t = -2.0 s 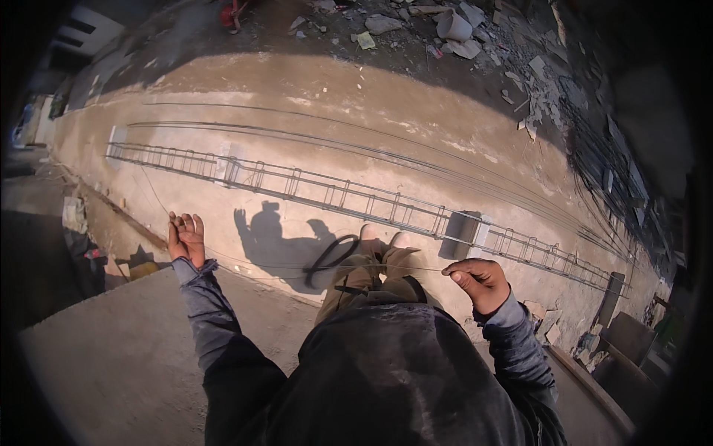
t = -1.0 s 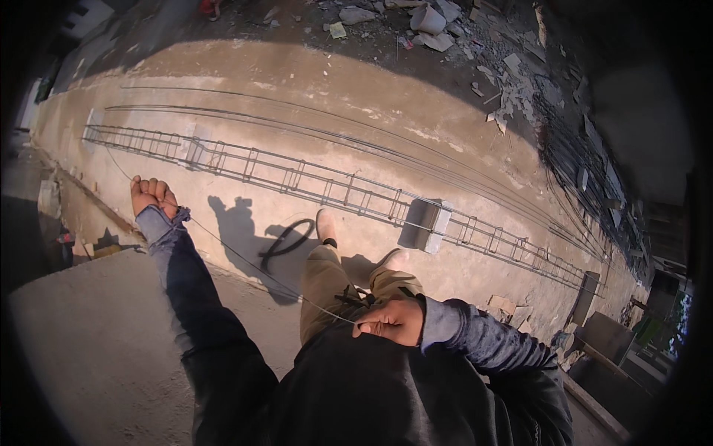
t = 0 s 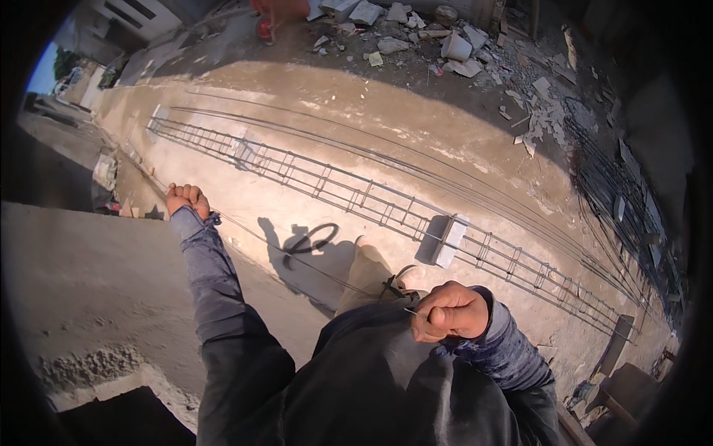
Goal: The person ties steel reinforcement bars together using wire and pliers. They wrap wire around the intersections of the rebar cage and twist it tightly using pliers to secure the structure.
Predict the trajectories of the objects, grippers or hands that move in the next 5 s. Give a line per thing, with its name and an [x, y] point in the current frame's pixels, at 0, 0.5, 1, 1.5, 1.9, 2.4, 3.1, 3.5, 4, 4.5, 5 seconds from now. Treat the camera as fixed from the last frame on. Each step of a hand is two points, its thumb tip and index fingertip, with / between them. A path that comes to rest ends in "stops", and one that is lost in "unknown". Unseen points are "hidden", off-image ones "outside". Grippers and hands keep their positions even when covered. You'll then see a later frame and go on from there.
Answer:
thin strand of tie wire: [290, 256] [335, 182] [314, 162] [252, 150] [201, 204] [260, 172] [312, 184] [361, 161] [324, 171] [306, 174] [307, 212]
left hand: [169, 186]/[170, 185] [199, 139]/[200, 139] [204, 113]/[201, 121] [191, 100]/[191, 100] [184, 136]/[184, 144] [205, 158]/[205, 160] [248, 136]/[248, 138] [239, 107]/[240, 112] [222, 97]/[222, 101] [237, 155]/[235, 158] [229, 190]/[230, 189]
right hand: [432, 306]/[418, 323] [472, 229]/[460, 242] [417, 211]/[414, 210] [338, 217]/[343, 214] [227, 241]/[230, 252] [339, 177]/[323, 187] [452, 244]/[432, 247] [466, 204]/[459, 207] [412, 218]/[405, 218] [396, 190]/[391, 196] [401, 240]/[401, 242]

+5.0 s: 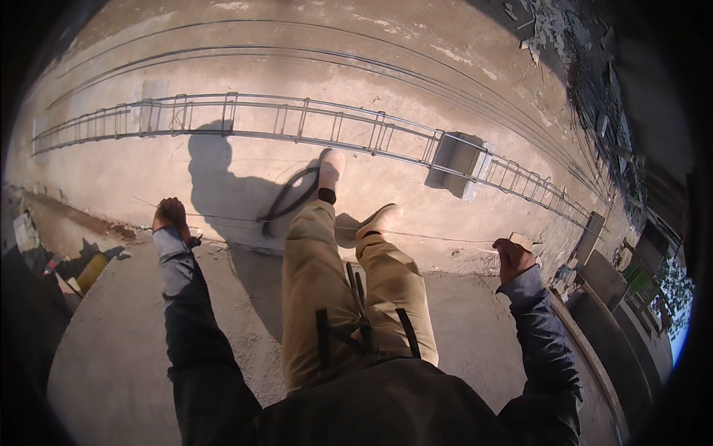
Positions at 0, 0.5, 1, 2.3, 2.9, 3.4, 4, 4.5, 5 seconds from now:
thin strand of tie wire: [332, 227] [336, 292] [451, 327] [438, 383] [481, 413] [487, 346] [499, 340] [547, 318] [522, 321]
left hand: [161, 209]/[161, 207] [156, 207]/[159, 201] [99, 132]/[115, 118] [118, 350]/[115, 342] [67, 325]/[66, 321] unknown
right hand: [497, 257]/[493, 255] [486, 322]/[483, 321] [523, 343]/[516, 343] [606, 321]/[600, 317] [597, 357]/[590, 359] [579, 382]/[577, 374] [571, 381]/[570, 373] [554, 328]/[565, 315] [526, 323]/[520, 317]

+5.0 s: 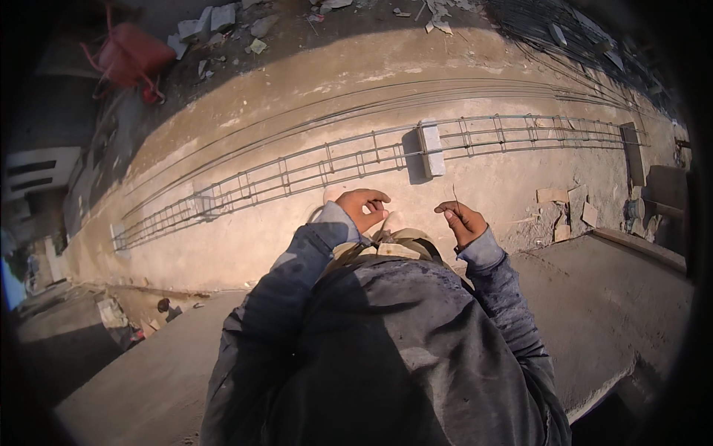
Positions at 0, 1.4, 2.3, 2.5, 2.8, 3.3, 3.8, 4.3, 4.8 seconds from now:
thin strand of tie wire: [446, 214] hidden hidden hidden hidden [373, 210] [356, 191] [343, 180] [339, 180]
long-handled steel pliers: hidden hidden [172, 158] [230, 178] [257, 208] [270, 185] stops
left hand: [389, 218]/[391, 210] [305, 190]/[311, 182] [145, 178]/[136, 170] [219, 203]/[217, 201] [257, 224]/[259, 223] [276, 211]/[273, 209] [270, 201]/[269, 204] [339, 169]/[339, 178] [337, 178]/[339, 182]
right hand: [451, 214]/[444, 212] [387, 186]/[386, 186] [385, 194]/[385, 192] [394, 218]/[394, 218] [404, 236]/[405, 235] [371, 212]/[371, 212] [359, 195]/[355, 190] [346, 181]/[345, 183] [340, 183]/[343, 178]

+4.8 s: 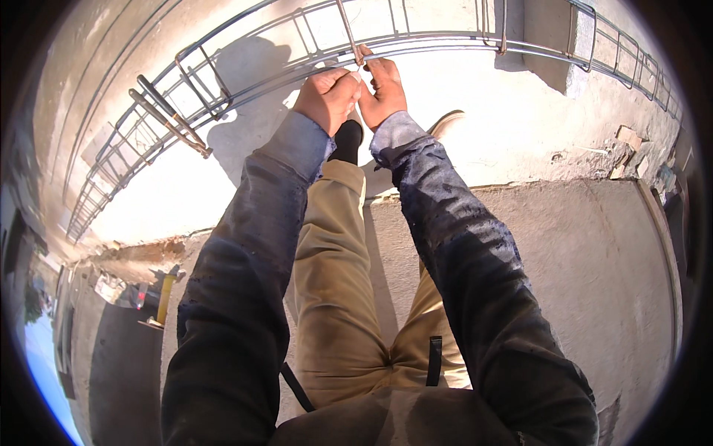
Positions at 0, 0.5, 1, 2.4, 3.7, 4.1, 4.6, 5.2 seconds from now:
thin strand of tie wire: [359, 72] [349, 76] [341, 53] [348, 77] [371, 80] [393, 155] [402, 156] [384, 99]
long-handled steel pliers: [173, 118] [173, 118] [173, 118] [173, 118] [173, 118] [173, 118] [173, 118] [199, 145]
left hand: [358, 76]/[364, 86] [342, 85]/[338, 85] [328, 54]/[320, 56] [354, 87]/[353, 73] [379, 74]/[390, 104] [379, 106]/[381, 124] [184, 157]/[197, 157] [224, 115]/[232, 125]
right hand: [358, 76]/[362, 59] [356, 73]/[360, 67] [353, 68]/[361, 69] [348, 101]/[352, 95] [385, 57]/[395, 63] [389, 58]/[373, 68] [379, 67]/[379, 72] [381, 61]/[394, 37]

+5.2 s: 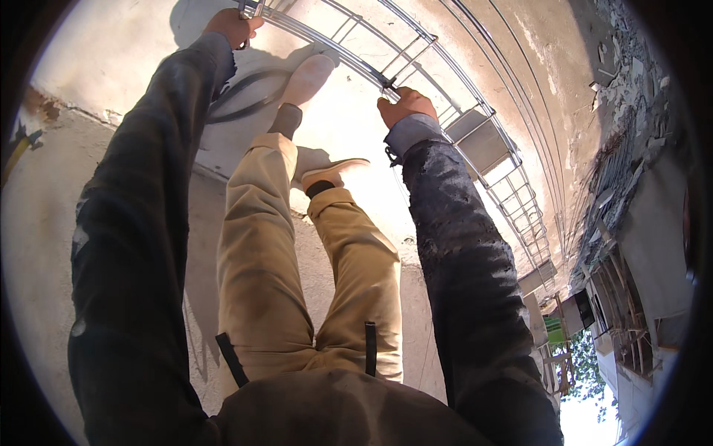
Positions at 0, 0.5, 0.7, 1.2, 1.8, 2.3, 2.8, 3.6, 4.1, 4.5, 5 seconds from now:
thin strand of tie wire: [390, 117] [394, 131] [394, 131] [394, 131] [394, 131] [394, 131] [394, 131] [388, 140] [384, 182] [411, 200] [320, 242]
long-handled steel pliers: [248, 13] [401, 200] [486, 371] [466, 334] [367, 127] [366, 120] [372, 139] [374, 134] [368, 123] [377, 128] [378, 146]
left hand: [266, 19]/[253, 30] [324, 174]/[318, 177] [407, 302]/[384, 295] [478, 211]/[422, 224] [337, 111]/[335, 106] [345, 121]/[341, 113] [343, 110]/[338, 108] [375, 110]/[367, 117] [380, 131]/[365, 130] [390, 125]/[383, 130] [374, 118]/[363, 118]
right hand: [394, 98]/[408, 93] [512, 188]/[565, 146] [449, 277]/[481, 253] [389, 297]/[404, 274] [324, 163]/[344, 137] [343, 169]/[360, 139] [346, 134]/[332, 129] [356, 161]/[341, 145] [313, 167]/[348, 167] [337, 168]/[335, 171] [358, 167]/[337, 163]

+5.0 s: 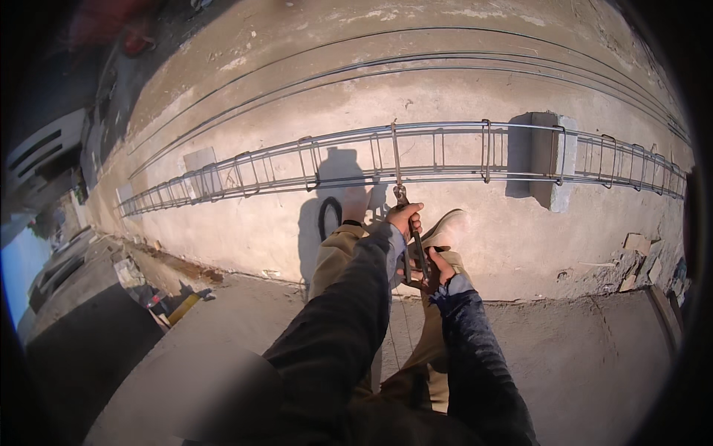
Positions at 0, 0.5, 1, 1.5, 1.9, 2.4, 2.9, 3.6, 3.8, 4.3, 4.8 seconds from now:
thin strand of tie wire: [404, 318] [396, 345] hidden hidden hidden hidden hidden hidden hidden hidden hidden
long-handled steel pliers: [409, 232] [415, 230] [411, 256] [411, 276] [427, 259] [416, 273] [437, 277] [471, 284] [457, 268] [378, 228] [421, 203]
looped bundle of dark tie wire: [330, 215] [330, 215] [330, 215] [348, 213] [342, 212] [305, 272] [453, 274] [578, 266] stops
left hand: [422, 204]/[417, 210] [426, 208]/[424, 213] [402, 232]/[410, 241] [333, 215]/[326, 208] [333, 213]/[327, 206] [295, 265]/[292, 272] [519, 378]/[531, 377] [463, 280]/[464, 268] [447, 270]/[452, 254] [351, 214]/[358, 209] [298, 216]/[300, 211]
right hand: [427, 249]/[413, 254] [402, 268]/[429, 255] [405, 283]/[413, 284] [403, 302]/[412, 300] [423, 284]/[430, 282] [415, 304]/[417, 301] [400, 323]/[406, 311] [463, 327]/[475, 307] [456, 319]/[463, 290] [368, 272]/[376, 232] [434, 250]/[432, 235]

